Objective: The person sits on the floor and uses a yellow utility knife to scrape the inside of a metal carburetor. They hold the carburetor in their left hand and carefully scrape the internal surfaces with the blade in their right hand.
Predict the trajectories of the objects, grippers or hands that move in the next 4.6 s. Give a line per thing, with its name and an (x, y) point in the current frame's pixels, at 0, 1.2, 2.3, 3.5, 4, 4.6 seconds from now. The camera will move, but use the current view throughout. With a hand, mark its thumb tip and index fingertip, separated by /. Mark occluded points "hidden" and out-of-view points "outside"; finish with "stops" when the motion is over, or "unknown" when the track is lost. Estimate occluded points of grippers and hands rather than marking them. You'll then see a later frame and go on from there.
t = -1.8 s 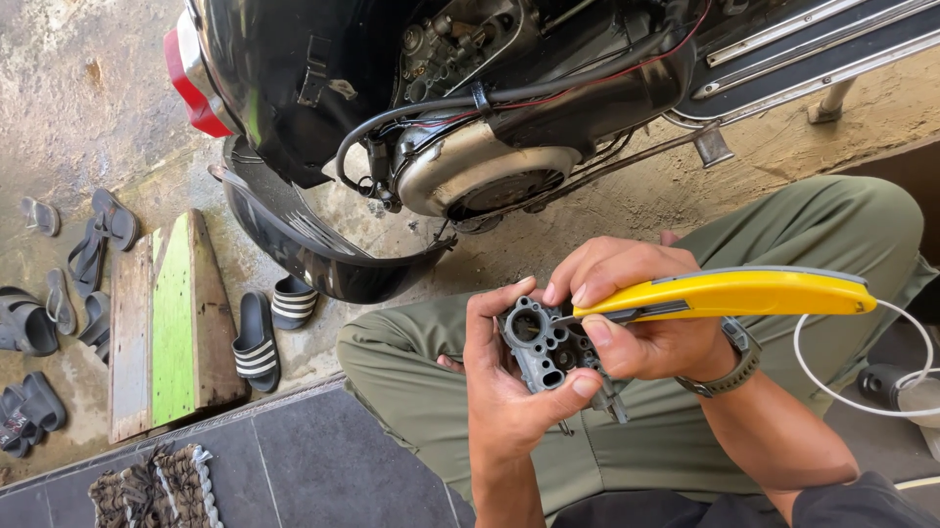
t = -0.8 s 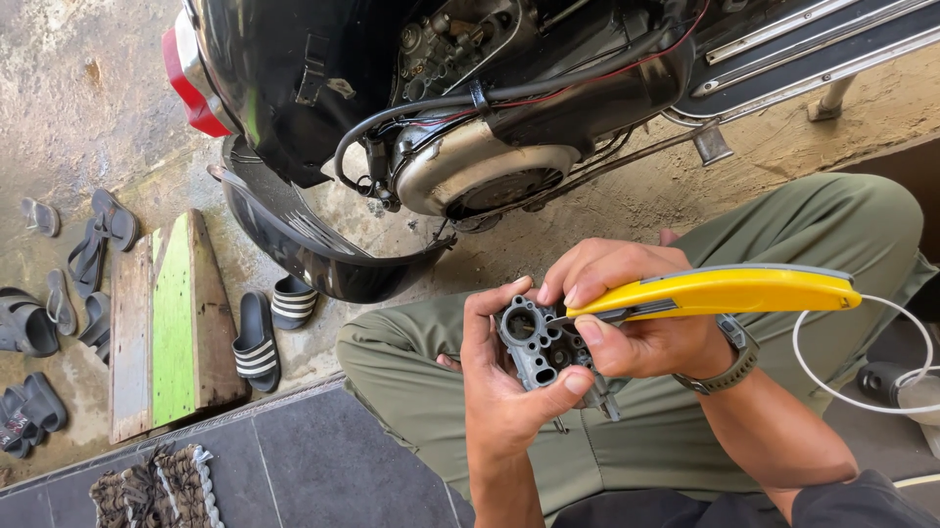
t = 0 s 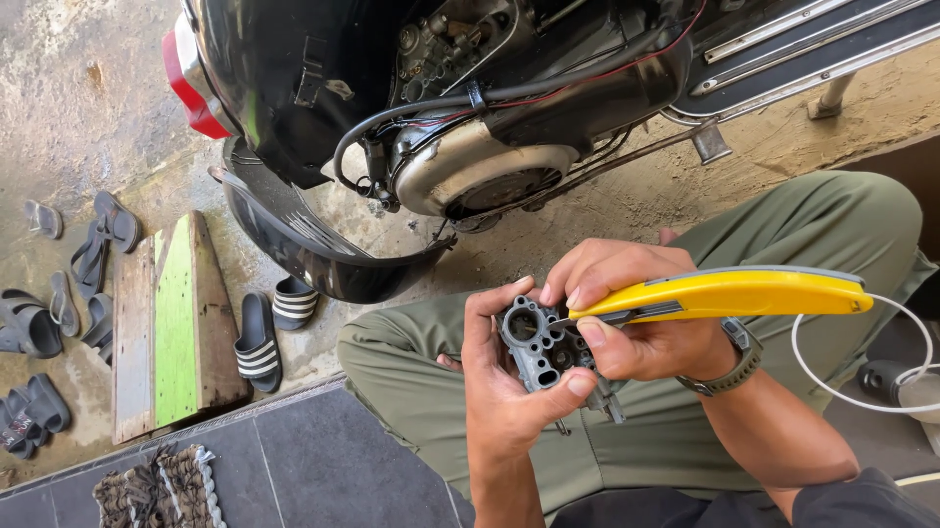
yellow utility knife: (717, 293) (718, 303) (708, 320) stops

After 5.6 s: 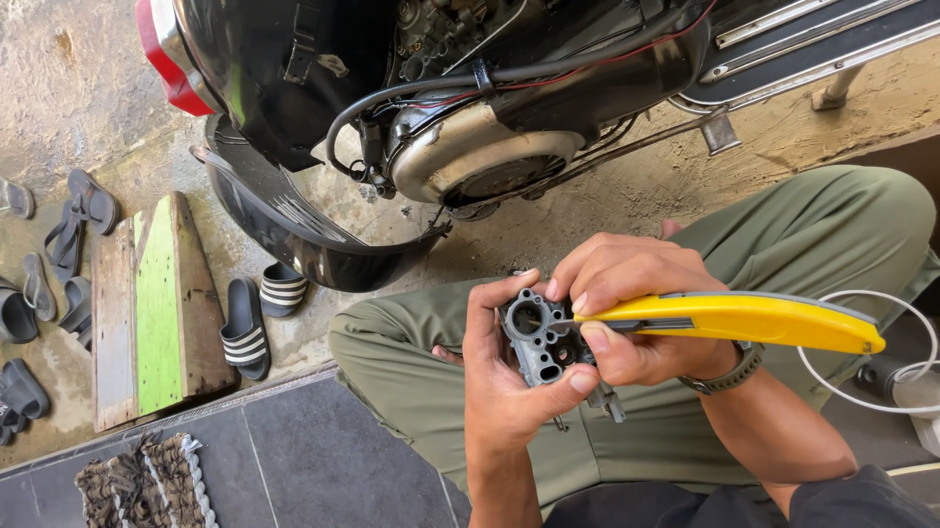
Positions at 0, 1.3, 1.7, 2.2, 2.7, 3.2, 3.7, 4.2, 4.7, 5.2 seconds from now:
yellow utility knife: (727, 317) (732, 330) (721, 313) (703, 312) (706, 321) (704, 326) (700, 324) stops
grey metal carburetor: (548, 340) (547, 342) (533, 332) stops
left hand: (586, 375)/(531, 285) (586, 382)/(531, 278) (568, 361)/(519, 266) (552, 350)/(515, 264) (553, 353)/(518, 268) (555, 351)/(520, 268) stops
right hand: (584, 326)/(585, 312) (591, 330)/(597, 312) (586, 320)/(589, 282) (569, 319)/(568, 297) (569, 323)/(569, 305) (567, 322)/(568, 304) (568, 318)/(568, 301) stops

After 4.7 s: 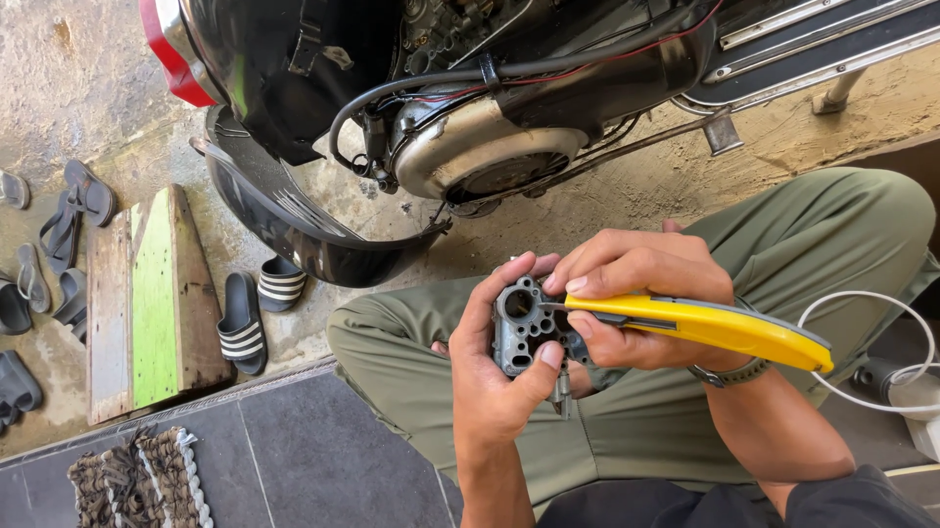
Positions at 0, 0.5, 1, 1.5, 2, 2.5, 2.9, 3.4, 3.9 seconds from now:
yellow utility knife: (701, 323) (699, 319) (696, 325) (697, 330) (694, 328) (698, 325) (699, 330) (704, 335) (704, 342)
left hand: (556, 343)/(527, 262) (557, 345)/(530, 264) (559, 345)/(532, 265) (559, 345)/(536, 261) (557, 345)/(537, 263) (561, 344)/(537, 264) (564, 343)/(542, 264) stops
right hand: (573, 318)/(580, 293) (572, 313)/(577, 291) (572, 322)/(574, 298) (576, 326)/(575, 299) (574, 325)/(576, 301) (575, 324)/(574, 297) (579, 325)/(578, 303) (582, 324)/(582, 302) (585, 333)/(582, 313)

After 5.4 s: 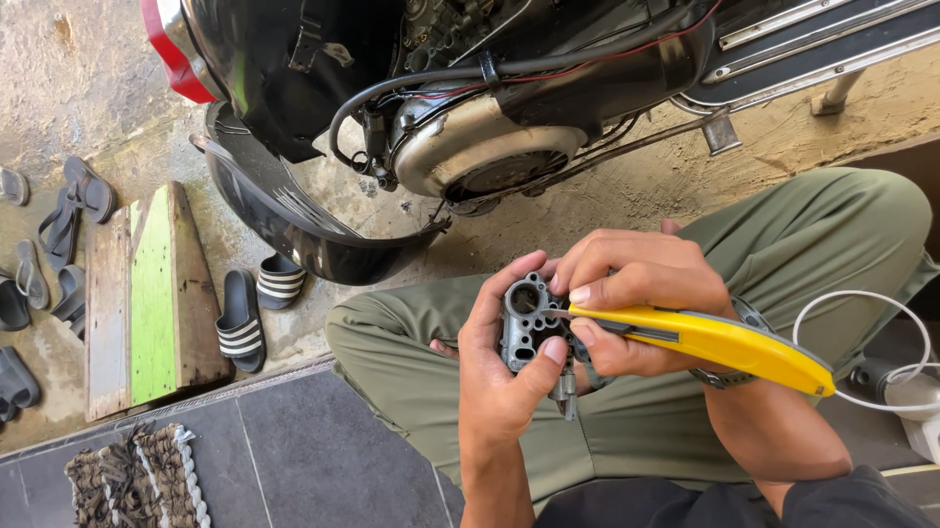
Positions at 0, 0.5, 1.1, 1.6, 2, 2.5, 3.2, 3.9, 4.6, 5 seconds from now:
yellow utility knife: (702, 339) (699, 342) (700, 341) (702, 332) (700, 340) (709, 322) (717, 314) (697, 315) (684, 337) (680, 338)
left hand: (562, 339)/(541, 260) (561, 338)/(537, 261) (563, 340)/(535, 260) (560, 334)/(533, 257) (561, 338)/(533, 260) (567, 348)/(541, 265) (573, 354)/(543, 267) (572, 354)/(544, 269) (575, 341)/(536, 262) (580, 331)/(535, 260)
right hand: (579, 329)/(581, 305) (577, 328)/(579, 309) (582, 332)/(584, 308) (579, 323)/(586, 303) (579, 328)/(582, 308) (584, 314)/(586, 290) (586, 306)/(594, 281) (574, 303)/(578, 277) (566, 311)/(580, 283) (566, 310)/(575, 284)

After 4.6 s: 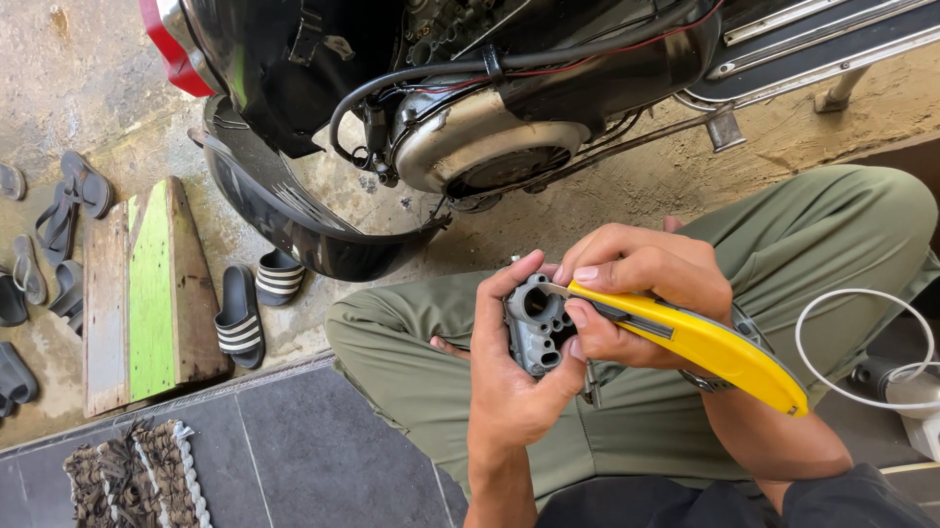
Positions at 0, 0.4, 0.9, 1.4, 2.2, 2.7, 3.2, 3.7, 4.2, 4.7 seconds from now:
yellow utility knife: (692, 336) (687, 337) (690, 337) (688, 334) (695, 320) (693, 320) (695, 325) (703, 333) (704, 321) (707, 324)
grey metal carburetor: (540, 324) (541, 320) (540, 318) (540, 319) (543, 321) (545, 321) (548, 325) (553, 331) stops
left hand: (580, 339)/(540, 260) (584, 329)/(539, 257) (585, 326)/(538, 256) (584, 324)/(539, 257) (585, 337)/(545, 258) (587, 336)/(549, 260) (587, 342)/(555, 264) (593, 347)/(567, 270) stops

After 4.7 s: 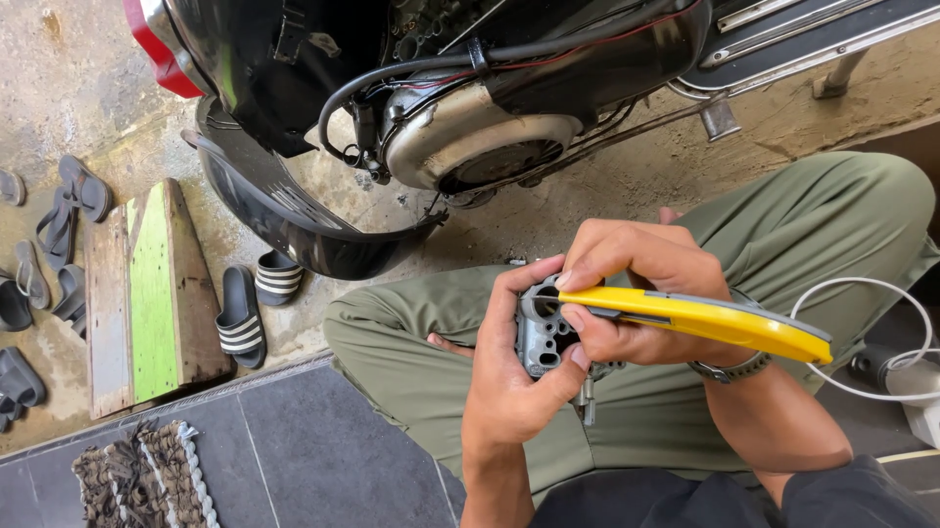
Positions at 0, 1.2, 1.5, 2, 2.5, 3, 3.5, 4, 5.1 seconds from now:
yellow utility knife: (695, 317) (690, 310) (687, 298) (691, 289) (691, 287) (693, 286) (707, 278) (698, 281) (692, 294)
right hand: (564, 307)/(576, 286) (568, 326)/(562, 301) (568, 322)/(554, 298) (567, 317)/(558, 298) (574, 322)/(558, 297) (574, 322)/(561, 300) (587, 333)/(577, 309) (568, 311)/(563, 291) (566, 307)/(566, 285)

